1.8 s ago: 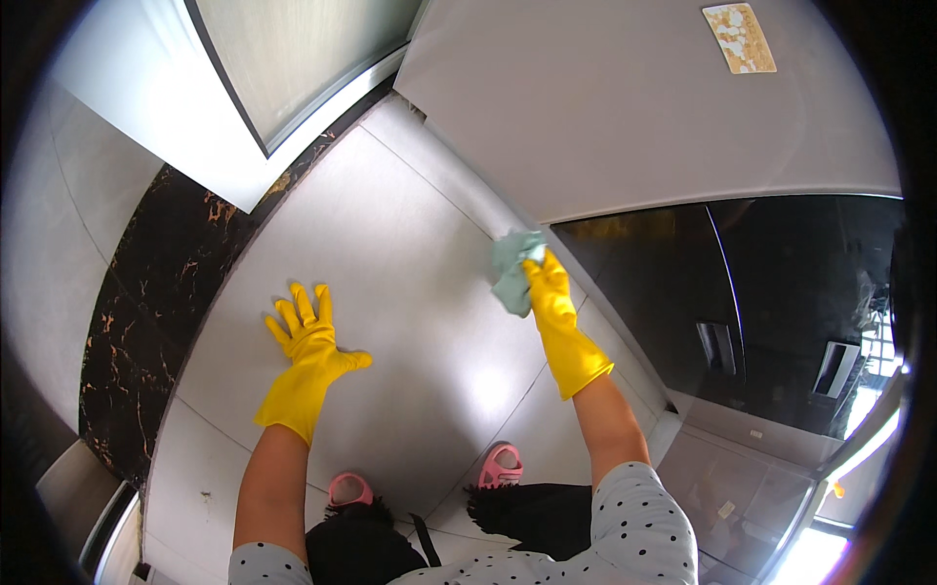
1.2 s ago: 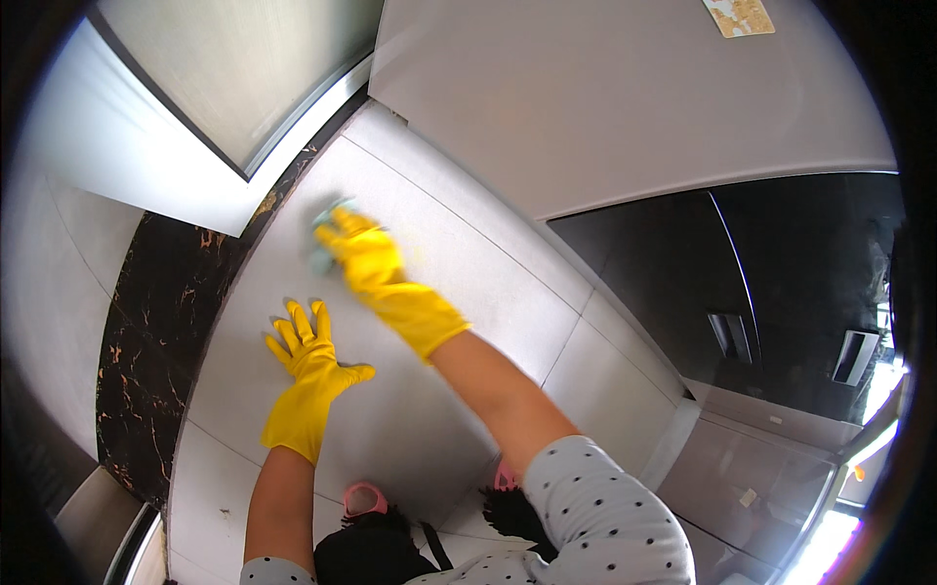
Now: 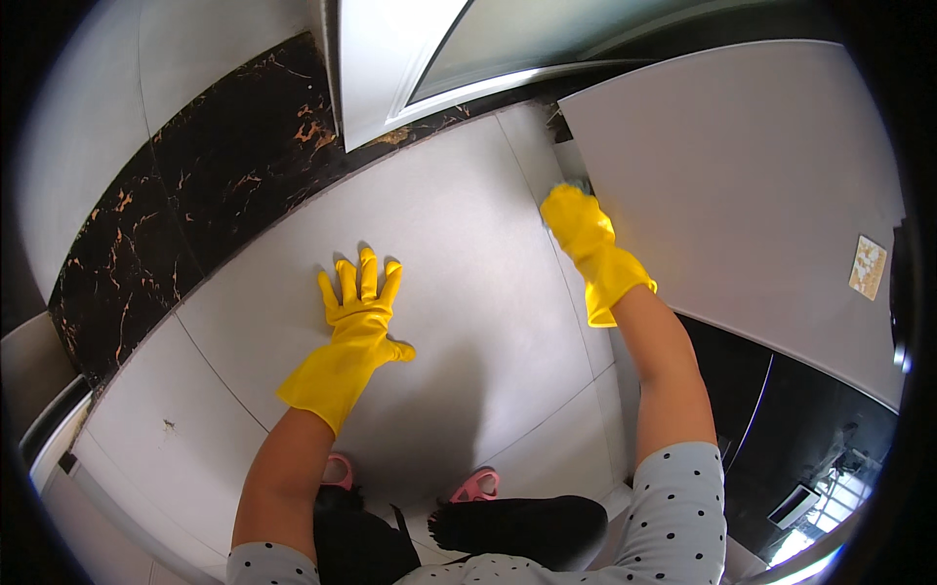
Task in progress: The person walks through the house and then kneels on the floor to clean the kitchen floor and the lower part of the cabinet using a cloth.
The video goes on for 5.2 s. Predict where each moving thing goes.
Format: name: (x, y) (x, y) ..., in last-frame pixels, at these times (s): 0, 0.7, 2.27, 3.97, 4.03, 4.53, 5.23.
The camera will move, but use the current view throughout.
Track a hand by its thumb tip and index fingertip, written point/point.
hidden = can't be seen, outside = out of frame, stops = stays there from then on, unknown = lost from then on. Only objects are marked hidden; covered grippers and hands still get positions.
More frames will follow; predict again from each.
light green cleaning cloth: (583, 189) (567, 158) (582, 385) hidden hidden (620, 267) (699, 284)
right hand: (565, 218)/(566, 198) (548, 173)/(556, 158) (570, 372)/(573, 374) unknown

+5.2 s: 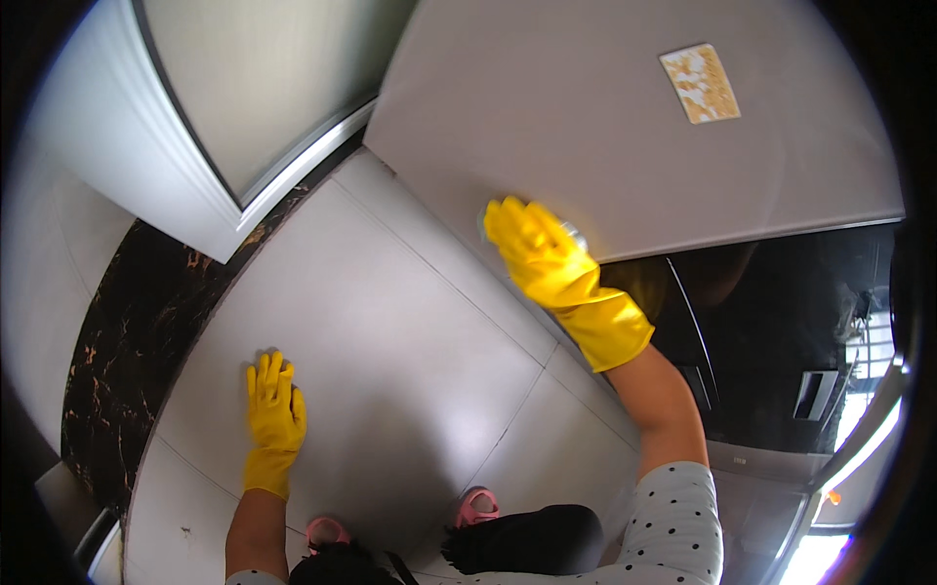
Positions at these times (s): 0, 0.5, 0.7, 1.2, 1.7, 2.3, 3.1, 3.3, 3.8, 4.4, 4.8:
light green cleaning cloth: (568, 234) (356, 80) (402, 181) (489, 370) (483, 442) (492, 426) (489, 265) (517, 282) (638, 427) (617, 342) (646, 428)
left hand: (293, 390)/(287, 365) (294, 390)/(289, 369) (293, 388)/(288, 367) (289, 388)/(283, 363) (306, 406)/(311, 392) (360, 514)/(361, 503) (441, 512)/(432, 503) (459, 504)/(459, 489) unknown
right hand: (519, 242)/(500, 220) (385, 114)/(377, 100) (391, 169)/(376, 145) (502, 373)/(488, 355) (494, 432)/(472, 427) (503, 426)/(486, 405) (497, 273)/(487, 253) (536, 294)/(529, 275) (645, 423)/(635, 413) (632, 352)/(606, 349) (675, 437)/(664, 428)

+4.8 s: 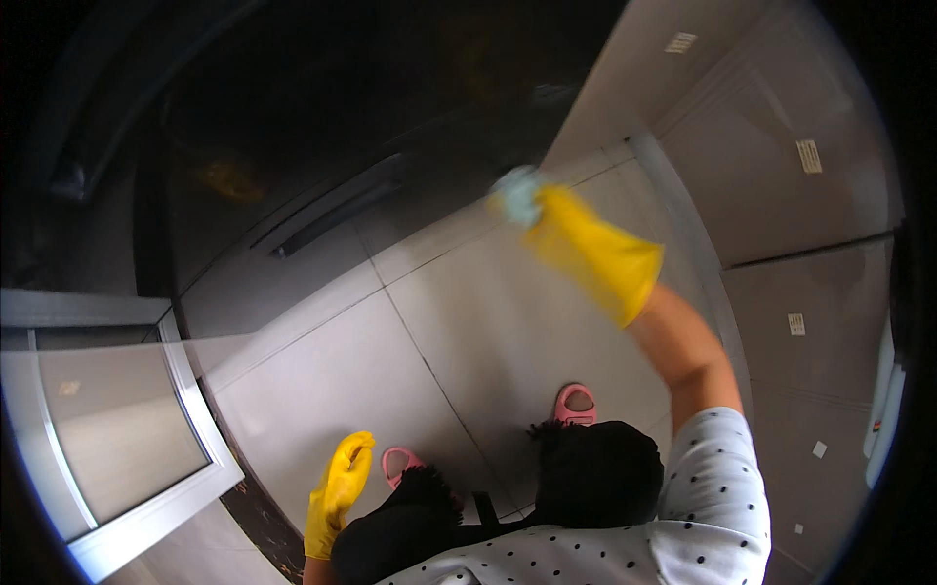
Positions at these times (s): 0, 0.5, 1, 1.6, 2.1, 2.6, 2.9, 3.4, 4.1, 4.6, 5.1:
light green cleaning cloth: (518, 196) (546, 172) (503, 130) (493, 286) (441, 308) (499, 251) hidden hidden hidden outside (85, 299)
left hand: (366, 452)/(368, 439) (343, 457)/(344, 441) (327, 425)/(329, 406) (428, 341)/(438, 307) (424, 300)/(431, 291) (350, 368)/(397, 333) (368, 408)/(440, 368) (346, 416)/(432, 377) (315, 446)/(384, 417) (322, 437)/(390, 407) (262, 438)/(306, 395)
right hand: (561, 151)/(552, 152) (559, 132)/(562, 123) (505, 140)/(506, 132) (510, 261)/(473, 257) (470, 343)/(469, 263) (525, 208)/(482, 199) unknown

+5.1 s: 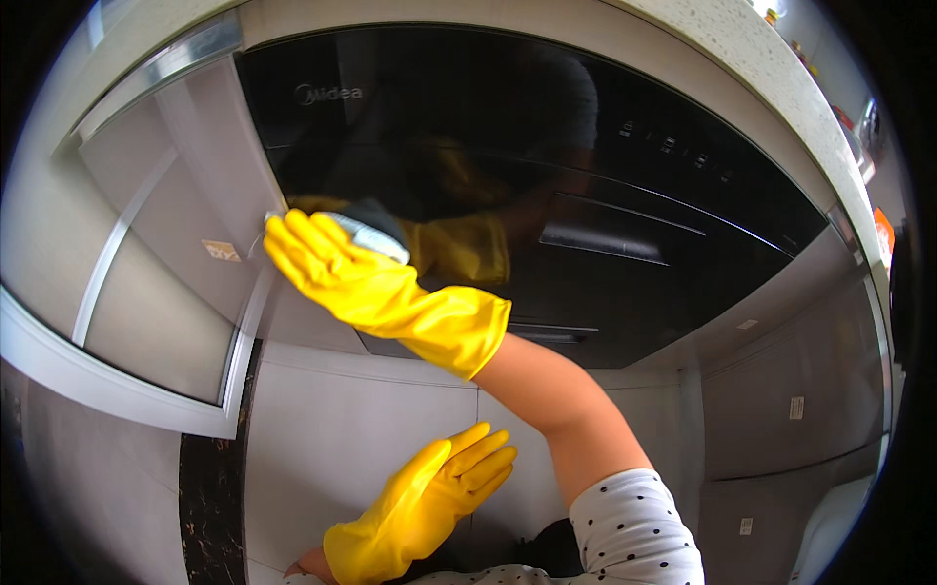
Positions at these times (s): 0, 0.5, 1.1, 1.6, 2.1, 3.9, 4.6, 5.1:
light green cleaning cloth: (366, 238) (677, 277) (429, 274) (552, 293) (496, 249) (583, 337) (495, 345) (652, 351)
left hand: (449, 438)/(488, 428) (450, 446)/(490, 441) (448, 458)/(487, 451) (432, 463)/(478, 454) (425, 463)/(474, 452) (418, 466)/(465, 452) (428, 465)/(474, 452) (424, 464)/(465, 454)
right hand: (326, 260)/(288, 231) (652, 283)/(682, 268) (389, 285)/(376, 264) (533, 314)/(523, 292) (487, 269)/(499, 248) (617, 300)/(604, 302) (494, 316)/(487, 313) (676, 344)/(663, 335)

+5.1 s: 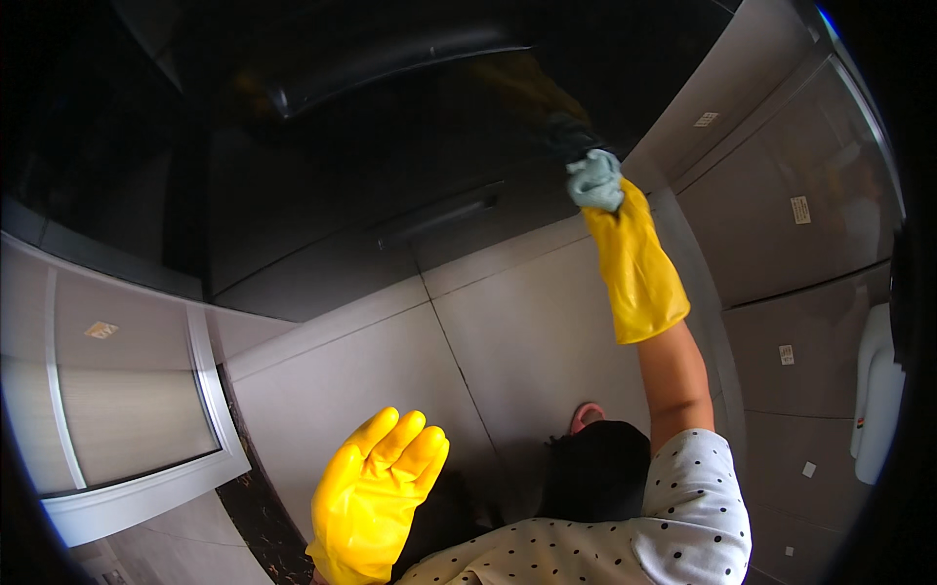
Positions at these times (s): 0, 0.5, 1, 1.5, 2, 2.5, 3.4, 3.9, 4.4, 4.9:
light green cleaning cloth: (594, 181) (409, 263) (468, 221) (354, 265) (459, 220) (312, 282) (398, 84) (419, 83) (282, 155) (387, 54)
left hand: (340, 446)/(383, 413) (336, 440)/(377, 412) (372, 424)/(415, 398) (388, 417)/(430, 392) (380, 430)/(423, 401) (387, 425)/(433, 403) (387, 411)/(430, 389) (384, 415)/(428, 391) (376, 422)/(422, 398) (373, 429)/(419, 404)
right hand: (621, 164)/(600, 158) (431, 239)/(414, 244) (449, 245)/(448, 217) (360, 262)/(370, 253) (415, 240)/(440, 221) (317, 267)/(308, 264) (357, 128)/(364, 107) (403, 139)/(376, 85) (336, 149)/(329, 86) (368, 98)/(360, 71)

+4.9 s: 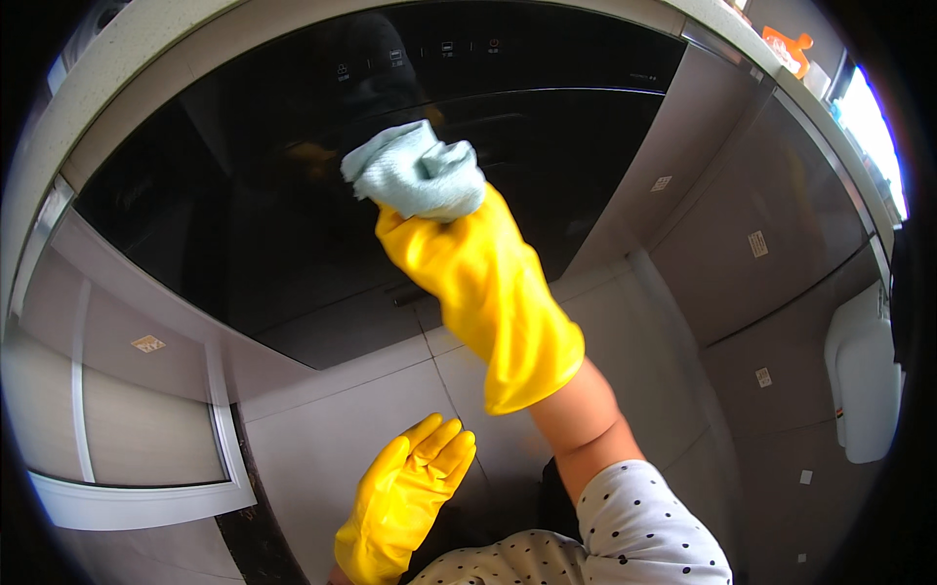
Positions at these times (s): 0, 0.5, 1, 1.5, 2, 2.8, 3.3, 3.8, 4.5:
light green cleaning cloth: (417, 173) (423, 169) (507, 136) (570, 162) (358, 276) (536, 291) (450, 352) (255, 271) (409, 134)
left hand: (392, 438)/(429, 420) (389, 432)/(422, 414) (386, 427)/(419, 410) (385, 429)/(419, 413) (383, 431)/(415, 418) (433, 378)/(436, 360) (439, 354)/(433, 348) (438, 482)/(460, 456) (415, 458)/(430, 440)
right hand: (406, 202)/(400, 182) (418, 182)/(404, 138) (469, 169)/(457, 122) (555, 146)/(554, 107) (361, 332)/(340, 302) (547, 284)/(544, 255) (482, 354)/(498, 292) (276, 343)/(239, 329) (402, 174)/(370, 158)

